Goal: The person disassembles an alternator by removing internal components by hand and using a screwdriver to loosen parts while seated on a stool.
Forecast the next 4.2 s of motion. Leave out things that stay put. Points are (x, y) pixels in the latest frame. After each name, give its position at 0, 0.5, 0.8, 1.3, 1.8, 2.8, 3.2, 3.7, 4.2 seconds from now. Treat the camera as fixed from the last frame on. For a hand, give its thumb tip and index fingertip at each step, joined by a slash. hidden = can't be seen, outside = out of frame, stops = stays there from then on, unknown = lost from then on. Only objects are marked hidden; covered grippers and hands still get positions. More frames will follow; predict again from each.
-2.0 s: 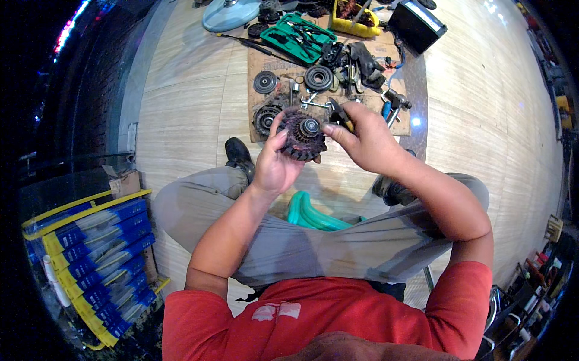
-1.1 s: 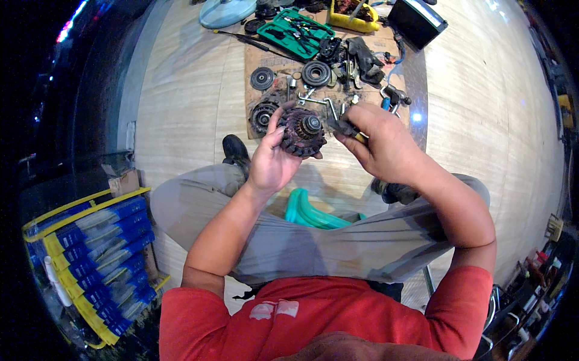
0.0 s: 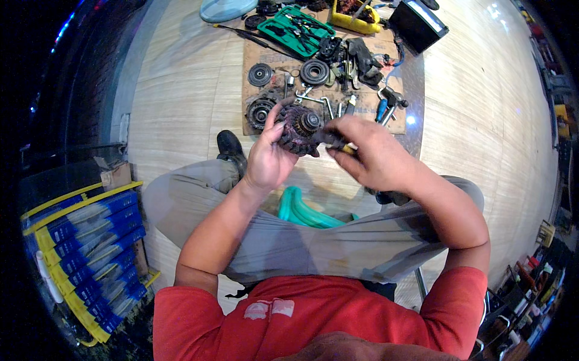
pliers with yellow and black handles: (335, 140) (335, 130) (331, 131) (325, 132) (324, 132) (323, 129) (318, 126) (323, 129) (328, 132)
left hand: (279, 125)/(291, 98) (277, 120)/(294, 100) (276, 120)/(295, 101) (275, 120)/(294, 102) (279, 119)/(295, 103) (279, 117)/(296, 104) (287, 125)/(299, 104) (296, 124)/(298, 106) (293, 121)/(297, 107)
right hand: (337, 155)/(331, 132) (353, 131)/(350, 116) (346, 133)/(342, 116) (341, 133)/(340, 118) (341, 136)/(343, 127) (336, 136)/(336, 128) (328, 148)/(329, 141) (328, 148)/(331, 142) (322, 149)/(325, 139)

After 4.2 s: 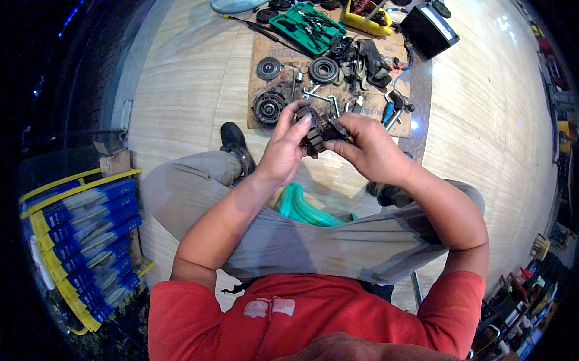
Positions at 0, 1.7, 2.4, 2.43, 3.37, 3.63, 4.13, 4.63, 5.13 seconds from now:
pliers with yellow and black handles: (339, 130) (343, 120) (348, 106) (356, 104) (378, 101) (376, 102) (368, 113) (362, 123) (349, 136)
left hand: (305, 116)/(308, 103) (309, 119)/(308, 111) (295, 123)/(305, 101) (294, 125)/(305, 100) (296, 132)/(316, 96) (295, 129)/(314, 98) (300, 134)/(311, 96) (305, 141)/(314, 100) (298, 125)/(313, 100)
right hand: (333, 147)/(336, 137) (329, 133)/(328, 124) (336, 117)/(339, 119) (340, 114)/(343, 118) (364, 113)/(363, 112) (360, 114)/(359, 113) (356, 127)/(355, 123) (349, 136)/(353, 131) (335, 153)/(343, 141)

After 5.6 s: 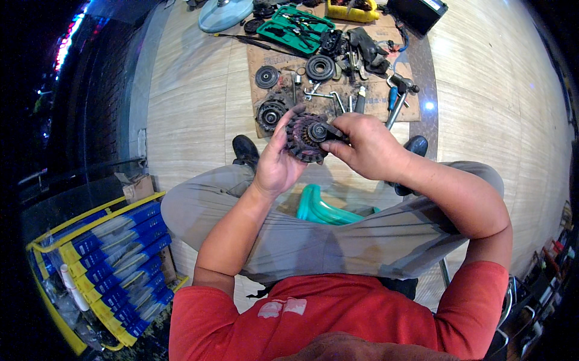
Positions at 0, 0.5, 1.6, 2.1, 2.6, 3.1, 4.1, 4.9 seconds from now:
dark rotor with copper windings: (308, 137) (301, 135) (301, 129) (303, 126) (306, 128) stops
pliers with yellow and black handles: (337, 134) (339, 125) (345, 120) (339, 128) (339, 116) (346, 113) stops
left hand: (279, 128)/(302, 106) (265, 119)/(297, 103) (272, 119)/(294, 103) (271, 116)/(298, 107) (277, 122)/(304, 120) (281, 122)/(298, 124) (281, 123)/(299, 126) (278, 123)/(305, 129)
right hand: (328, 149)/(338, 139) (331, 143)/(338, 132) (337, 134)/(341, 128) (326, 150)/(332, 129) (327, 133)/(331, 121) (332, 129)/(335, 121) (332, 125)/(335, 126) (332, 123)/(334, 126)

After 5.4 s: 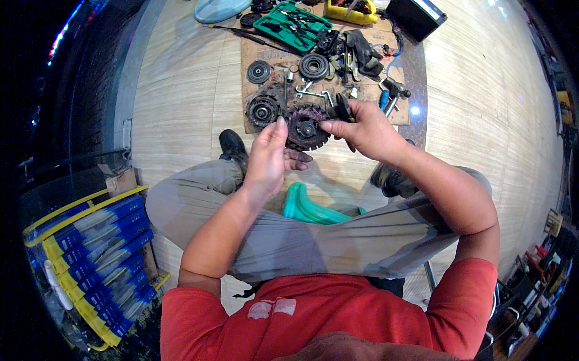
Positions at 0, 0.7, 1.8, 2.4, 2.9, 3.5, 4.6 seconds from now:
dark rotor with copper windings: (308, 127) (313, 125) (314, 124) (320, 112) (316, 109) (316, 114) (321, 117)
pliers with yellow and black handles: (345, 112) (347, 112) (348, 118) (341, 139) (339, 133) (349, 123) (355, 115)
left hand: (280, 119)/(298, 125) (275, 118)/(303, 127) (310, 143)/(303, 121) (303, 133)/(289, 108) (312, 130)/(296, 94) (309, 137)/(298, 106) (319, 150)/(298, 102)
right hand: (324, 126)/(332, 125) (328, 120)/(336, 127) (331, 124)/(336, 128) (326, 131)/(324, 114) (323, 128)/(319, 102) (329, 136)/(323, 98) (337, 142)/(326, 86)

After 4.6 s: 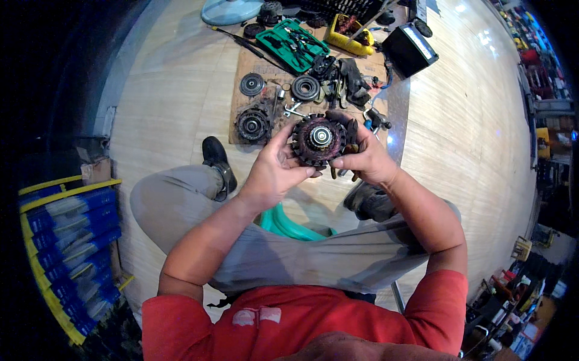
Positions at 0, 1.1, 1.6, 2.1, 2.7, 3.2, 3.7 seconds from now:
left hand: (313, 170)/(297, 122) (306, 160)/(299, 118) (292, 149)/(295, 122) (296, 155)/(296, 122) (304, 164)/(299, 123) (302, 162)/(295, 124) (292, 158)/(292, 126)
right hand: (332, 165)/(327, 112) (332, 163)/(325, 110) (331, 162)/(321, 111) (333, 165)/(323, 112) (336, 166)/(325, 112) (330, 170)/(322, 115) (323, 170)/(315, 119)

